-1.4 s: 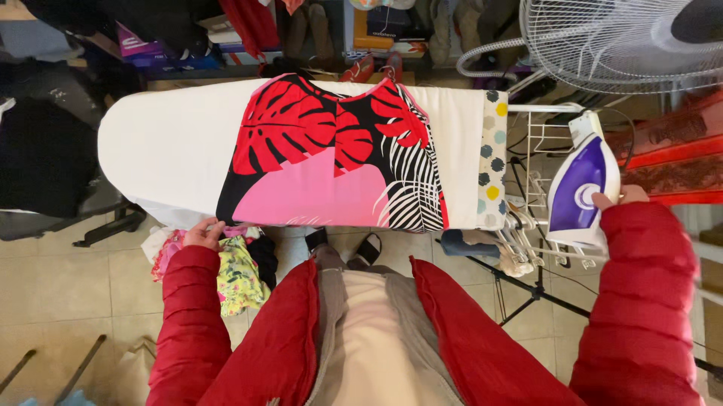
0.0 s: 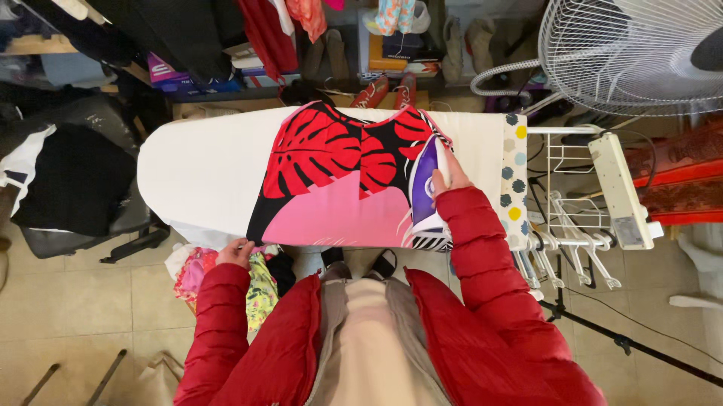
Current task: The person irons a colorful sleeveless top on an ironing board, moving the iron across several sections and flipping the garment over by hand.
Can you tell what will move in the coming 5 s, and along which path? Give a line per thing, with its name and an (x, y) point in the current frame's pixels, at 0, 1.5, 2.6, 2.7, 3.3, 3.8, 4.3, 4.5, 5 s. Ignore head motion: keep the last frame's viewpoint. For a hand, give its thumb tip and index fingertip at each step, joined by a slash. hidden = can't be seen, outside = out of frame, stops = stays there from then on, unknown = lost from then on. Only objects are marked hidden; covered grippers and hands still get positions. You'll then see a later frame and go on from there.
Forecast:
purple and white iron: (430, 186) (424, 155) (416, 148) (423, 142) (429, 155) (434, 162) (433, 168) (431, 172) (436, 170)
red, pink and black leaf-print sleeveless top: (352, 180) (360, 173) (364, 167) (366, 166) (367, 169) (366, 173) (370, 175) stops
left hand: (255, 242)/(250, 240) (386, 126)/(380, 116) (388, 115)/(386, 117) (388, 113)/(388, 116) (384, 114)/(388, 118) (387, 117)/(386, 118) (419, 113)/(421, 110) (428, 117)/(426, 118) (433, 129)/(430, 126)
right hand: (429, 175)/(439, 153) (428, 151)/(431, 127) (418, 140)/(422, 119) (422, 139)/(427, 117) (429, 152)/(435, 132) (436, 161)/(442, 139) (434, 164)/(436, 141) (431, 169)/(432, 145) (433, 168)/(438, 149)

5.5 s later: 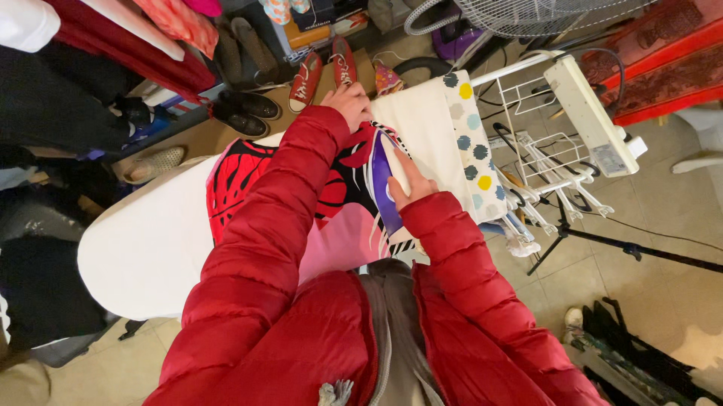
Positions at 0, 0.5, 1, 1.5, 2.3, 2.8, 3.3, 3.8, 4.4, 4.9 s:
purple and white iron: (390, 180) (395, 185) (394, 187) (394, 188) (354, 255) (348, 236) (330, 255) (258, 286) (237, 286) (230, 278)
red, pink and black leaf-print sleeveless top: (322, 203) (322, 204) (322, 206) (324, 206) (306, 228) (308, 221) (299, 225) (296, 221) stops
left hand: (371, 117)/(366, 115) (372, 117)/(367, 115) (372, 116)/(366, 113) (364, 117)/(360, 116) (228, 296)/(230, 300) (245, 294)/(231, 297) (216, 247)/(211, 245) (227, 181)/(224, 184) (222, 181)/(220, 184) (219, 182)/(219, 185)
right hand: (392, 185)/(396, 157) (393, 187)/(401, 159) (393, 187)/(402, 158) (393, 183)/(400, 155) (352, 255)/(332, 226) (343, 233)/(337, 200) (329, 252)/(313, 225) (266, 294)/(240, 275) (235, 287)/(210, 268) (228, 286)/(202, 261)

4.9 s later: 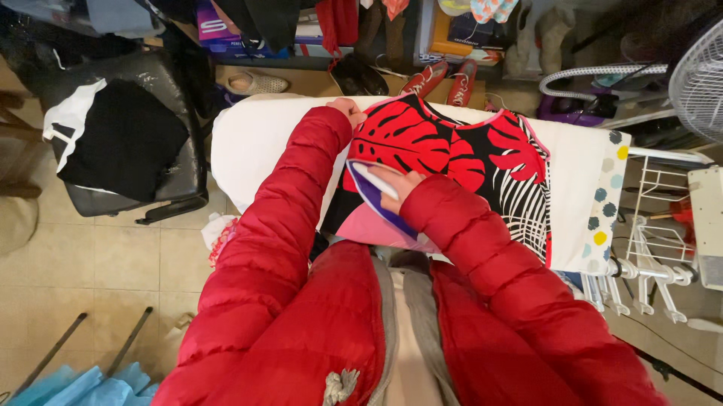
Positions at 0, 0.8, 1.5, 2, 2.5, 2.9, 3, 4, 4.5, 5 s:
purple and white iron: (382, 196) (376, 213) (371, 220) (379, 199) (385, 175) (386, 171) (391, 164) (410, 140) (405, 142) (402, 147)
left hand: (366, 117)/(361, 120) (361, 124)/(353, 130) (328, 234)/(323, 227) (324, 232)/(321, 229) (323, 232)/(319, 230) (328, 175)/(325, 179) (332, 155)/(328, 156) (381, 100)/(378, 103) stops
right hand: (380, 201)/(363, 169) (374, 217)/(353, 189) (373, 222)/(351, 193) (377, 196)/(364, 162) (381, 170)/(372, 137) (382, 163)/(376, 131) (388, 158)/(385, 128) (413, 129)/(416, 102) (405, 135)/(403, 104) (400, 138)/(398, 105)

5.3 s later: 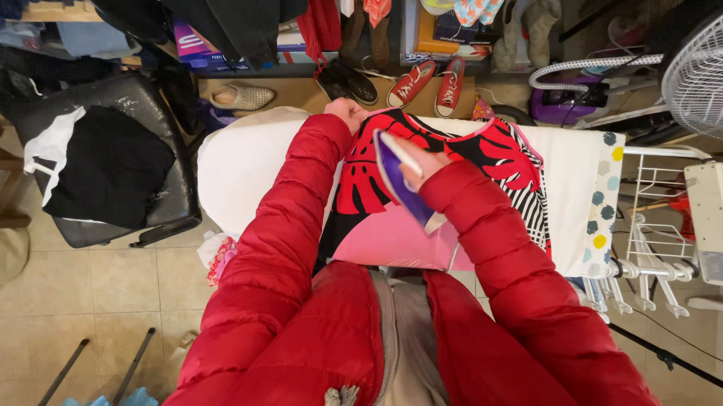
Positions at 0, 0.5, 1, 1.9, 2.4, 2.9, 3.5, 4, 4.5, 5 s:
purple and white iron: (402, 176) (408, 170) (401, 197) (392, 204) (388, 180) (401, 161) (399, 158) (393, 140) (382, 155) (384, 161)
left hand: (367, 114)/(365, 116) (366, 114)/(364, 115) (367, 113)/(363, 115) (352, 142)/(345, 147) (350, 141)/(345, 148) (350, 142)/(345, 150) (364, 122)/(356, 124) (362, 128)/(352, 130) stops
right hand: (405, 165)/(400, 134) (409, 168)/(404, 133) (402, 191)/(393, 160) (388, 196)/(372, 166) (384, 167)/(379, 135) (398, 152)/(394, 120) (398, 140)/(397, 113) (393, 115)/(398, 93) (381, 131)/(383, 108) (380, 141)/(383, 113)

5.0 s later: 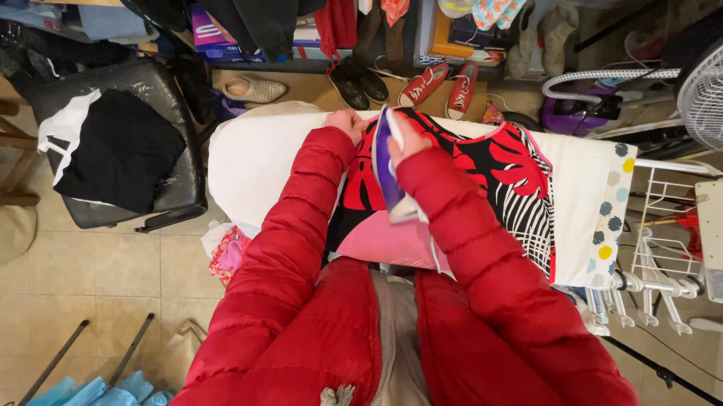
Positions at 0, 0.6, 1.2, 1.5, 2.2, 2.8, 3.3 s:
purple and white iron: (392, 160) (396, 193) (410, 222) (428, 241) (561, 308) (695, 313) (673, 245)
left hand: (368, 124)/(360, 129) (369, 123)/(360, 129) (369, 122)/(359, 127) (373, 120)/(358, 127) (360, 167)/(339, 173) (289, 226)/(283, 254) (307, 316)/(297, 322)
right hand: (390, 140)/(394, 112) (394, 181)/(390, 152) (404, 213)/(392, 183) (431, 240)/(417, 210) (575, 322)/(576, 309) (719, 321)/(707, 312) (704, 234)/(701, 227)

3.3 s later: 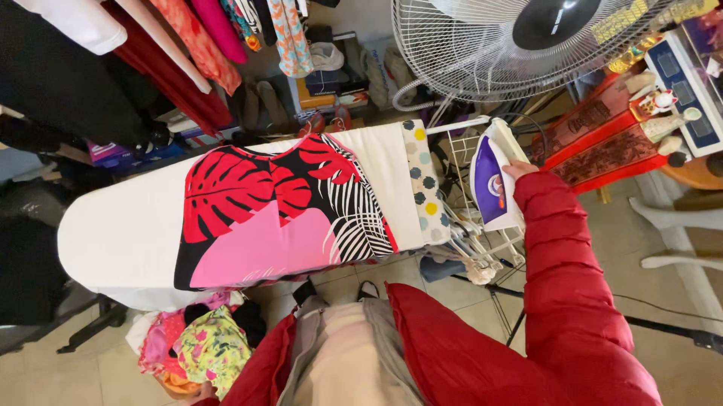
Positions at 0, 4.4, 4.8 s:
right hand: (505, 166)/(509, 162) (688, 144)/(686, 151) (589, 193)/(585, 198)

